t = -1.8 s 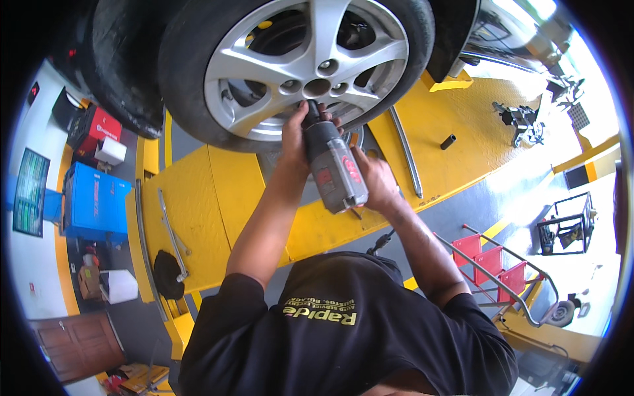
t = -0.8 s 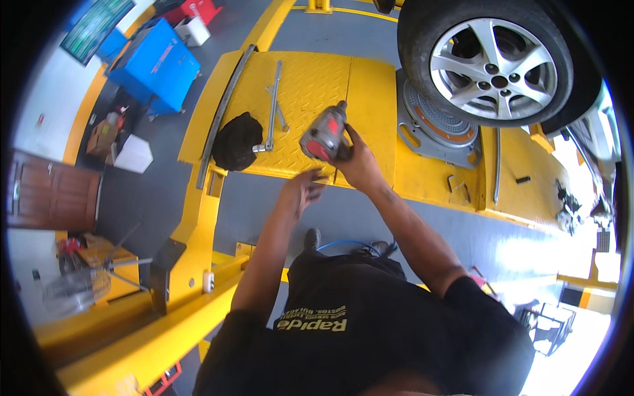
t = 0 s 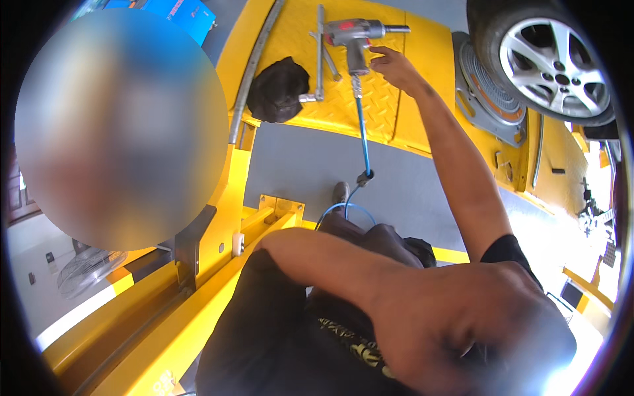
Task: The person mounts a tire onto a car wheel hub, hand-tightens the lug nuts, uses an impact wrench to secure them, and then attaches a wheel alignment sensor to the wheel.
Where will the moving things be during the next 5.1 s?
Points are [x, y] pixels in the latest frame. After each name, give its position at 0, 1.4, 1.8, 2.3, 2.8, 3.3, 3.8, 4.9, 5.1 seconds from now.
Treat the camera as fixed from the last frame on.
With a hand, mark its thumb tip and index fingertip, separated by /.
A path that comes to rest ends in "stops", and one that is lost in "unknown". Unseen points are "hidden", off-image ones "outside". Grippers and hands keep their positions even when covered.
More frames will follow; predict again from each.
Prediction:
silver wheel alignment clamp with dotted target plate: [589, 218] [589, 218] [589, 218] [583, 206] [584, 217] [576, 231] [593, 209] [573, 93] [573, 92]
left hand: [485, 394]/[496, 395] [557, 194]/[552, 193] [571, 194]/[567, 194] [577, 196]/[573, 198] [578, 199]/[575, 200] [580, 207]/[576, 208] unknown
right hand: [375, 67]/[377, 50] [516, 228]/[507, 232] [592, 231]/[589, 230] [584, 198]/[582, 195] [584, 223]/[583, 220] [580, 243]/[578, 240] [583, 206]/[582, 194] [531, 113]/[527, 105] [530, 111]/[525, 103]

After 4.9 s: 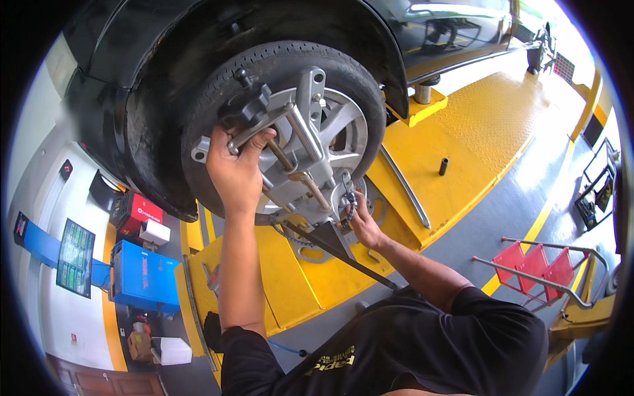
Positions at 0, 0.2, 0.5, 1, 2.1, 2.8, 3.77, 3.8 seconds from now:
silver wheel alignment clamp with dotted target plate: [300, 178] [303, 174] [304, 174] [325, 166] [323, 179] [342, 167] [304, 192] [303, 193]
left hand: [272, 130]/[254, 128] [279, 134]/[257, 130] [284, 133]/[258, 130] [300, 126]/[258, 121] [294, 131]/[258, 136] [303, 111]/[281, 97] [300, 138]/[262, 114] [299, 137]/[259, 114]
right hand: [348, 205]/[349, 193] [347, 203]/[347, 192] [348, 205]/[352, 194] [364, 207]/[360, 199] [366, 206]/[371, 196] [408, 92]/[408, 72] [270, 66]/[284, 41] [268, 65]/[280, 42]

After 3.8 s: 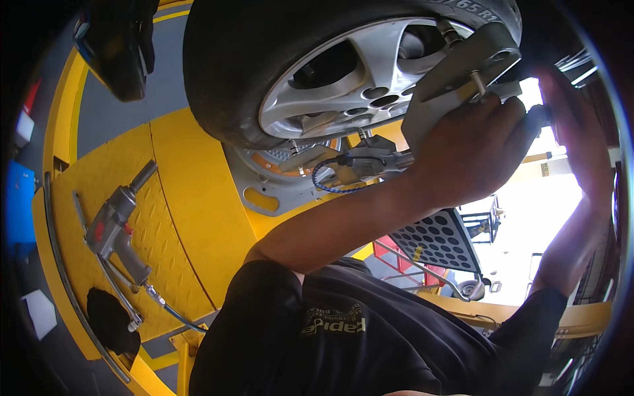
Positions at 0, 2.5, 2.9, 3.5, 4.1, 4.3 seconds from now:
silver wheel alignment clamp with dotted target plate: [416, 153] [415, 167] [413, 163] [424, 152] [412, 153] [413, 151]
left hand: [513, 143]/[533, 109] [319, 173]/[310, 173] [317, 178]/[302, 174] [305, 178]/[309, 170] [312, 170]/[302, 167] [298, 173]/[296, 169]
right hand: [553, 96]/[545, 74] [575, 151]/[567, 123] [578, 141]/[571, 112] [583, 102]/[570, 69] [563, 73]/[559, 54] [569, 89]/[561, 59]

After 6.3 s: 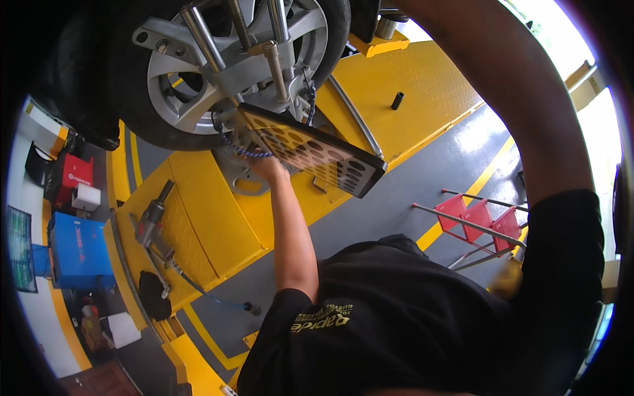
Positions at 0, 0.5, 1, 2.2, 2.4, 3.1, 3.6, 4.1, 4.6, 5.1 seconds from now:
silver wheel alignment clamp with dotted target plate: [258, 77] [240, 72] [223, 85] [265, 107] [259, 110] [256, 118] [256, 103] [216, 127] [196, 124] [213, 118]
left hand: [256, 143]/[256, 141] [209, 135]/[208, 129] [206, 123]/[204, 121] [192, 93]/[203, 83] [189, 99]/[196, 90] [206, 110]/[201, 104] [196, 78]/[197, 80] [180, 101]/[172, 94] [185, 130]/[175, 118] [177, 149]/[174, 142]
right hand: outside outside [303, 106]/[302, 97] [279, 38]/[279, 46] [278, 46]/[279, 54] [285, 59]/[280, 69] [279, 42]/[275, 53] [276, 54]/[274, 67] [272, 41]/[272, 63] [278, 29]/[282, 50]

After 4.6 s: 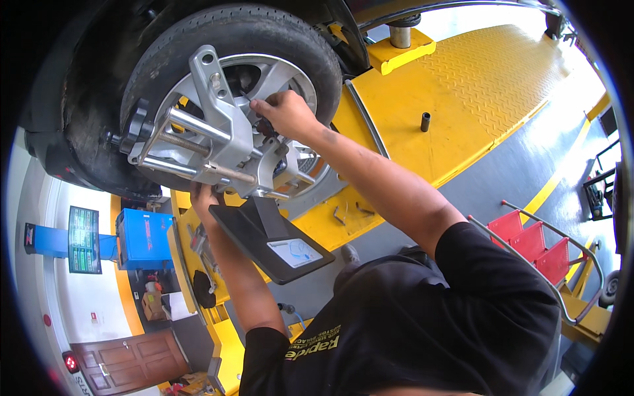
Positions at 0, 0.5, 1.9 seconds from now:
silver wheel alignment clamp with dotted target plate: [236, 153] [248, 148] [275, 107]
left hand: [212, 178]/[203, 168] [206, 198]/[205, 189] [311, 288]/[309, 284]
right hand: [254, 104]/[267, 116] [259, 85]/[275, 100] [385, 146]/[395, 130]

